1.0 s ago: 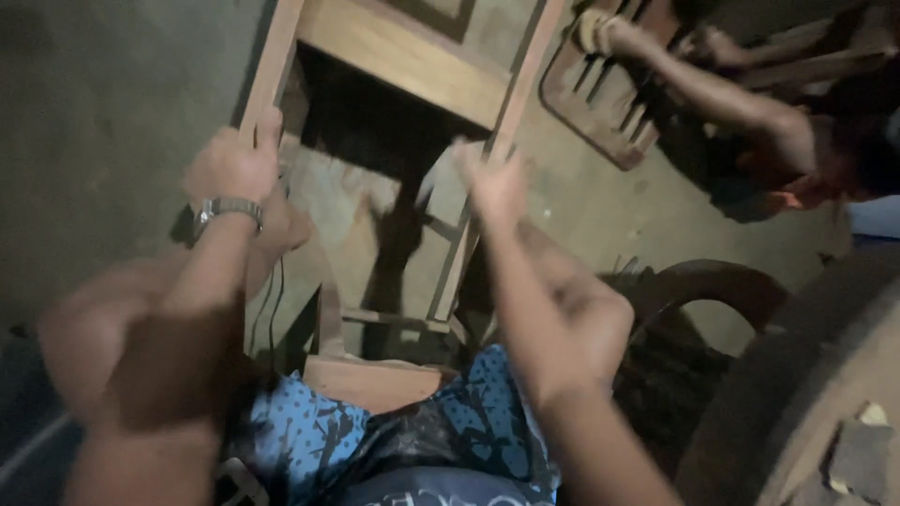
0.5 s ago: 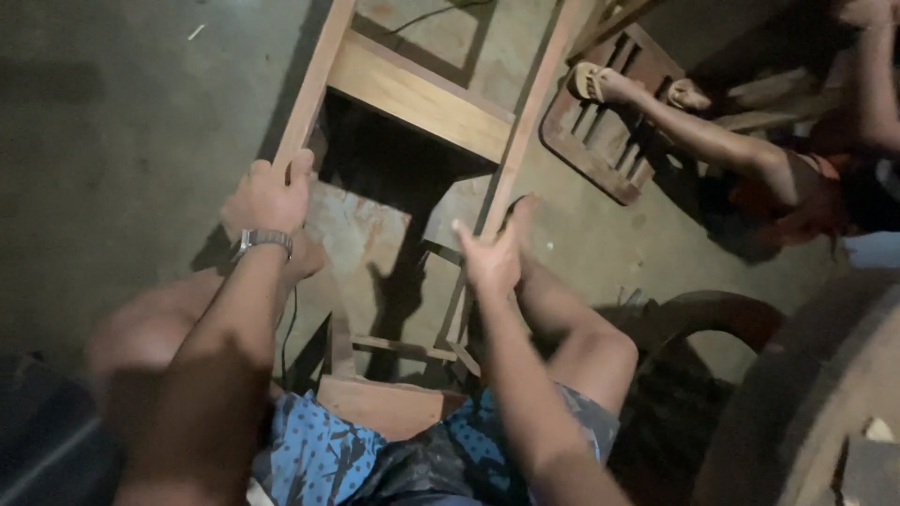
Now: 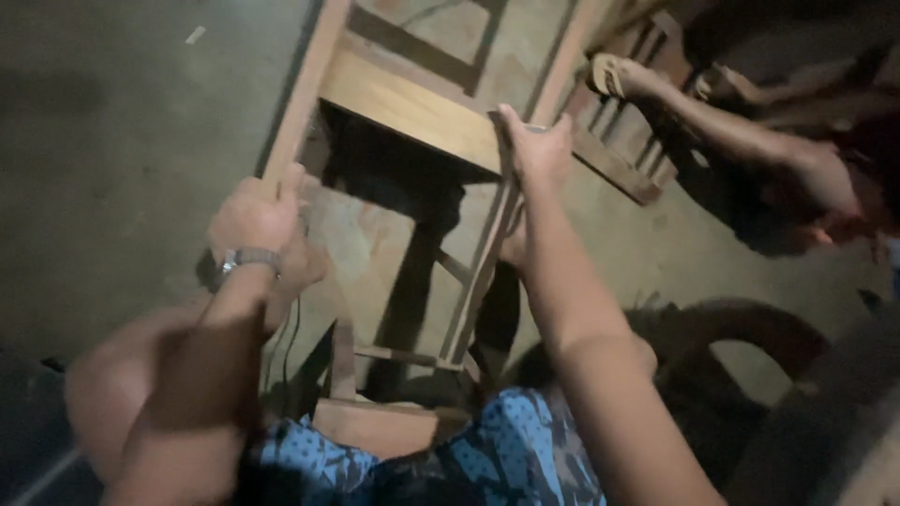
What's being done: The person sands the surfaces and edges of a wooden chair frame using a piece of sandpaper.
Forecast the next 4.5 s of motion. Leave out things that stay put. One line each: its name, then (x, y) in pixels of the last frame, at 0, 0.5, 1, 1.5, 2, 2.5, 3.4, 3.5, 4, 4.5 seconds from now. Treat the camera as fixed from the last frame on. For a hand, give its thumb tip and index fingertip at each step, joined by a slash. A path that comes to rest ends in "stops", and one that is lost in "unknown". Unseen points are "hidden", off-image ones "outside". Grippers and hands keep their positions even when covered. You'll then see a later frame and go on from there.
small folded piece of sandpaper: (536, 129) (471, 337) (529, 166) (504, 253) (497, 263) (567, 88) (486, 288) (498, 261) (507, 249) (469, 342)
right hand: (505, 119)/(565, 127) (436, 318)/(496, 310) (499, 145)/(556, 151) (473, 230)/(530, 233) (472, 243)/(524, 240) (535, 60)/(587, 72) (457, 273)/(498, 261) (469, 243)/(494, 236) (478, 231)/(526, 239) (439, 323)/(462, 335)

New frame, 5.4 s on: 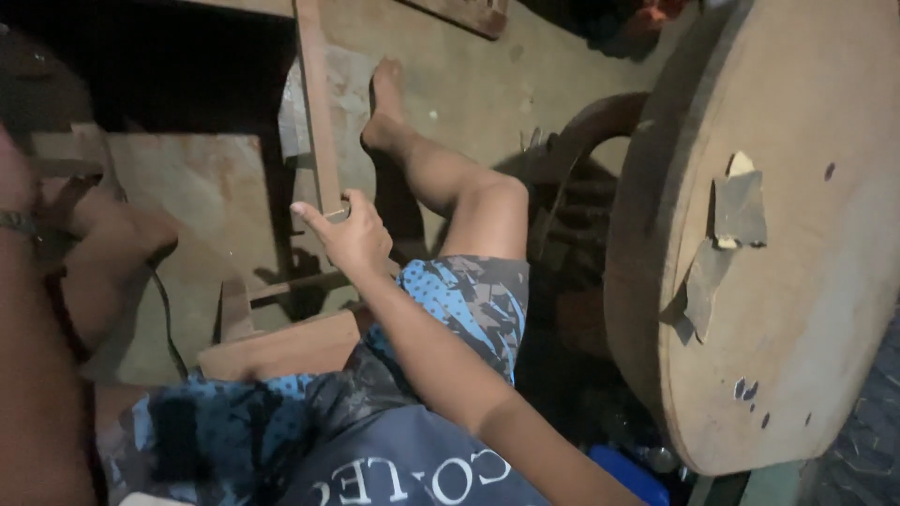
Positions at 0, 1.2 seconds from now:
right hand: (295, 201)/(345, 198) (288, 189)/(339, 173)

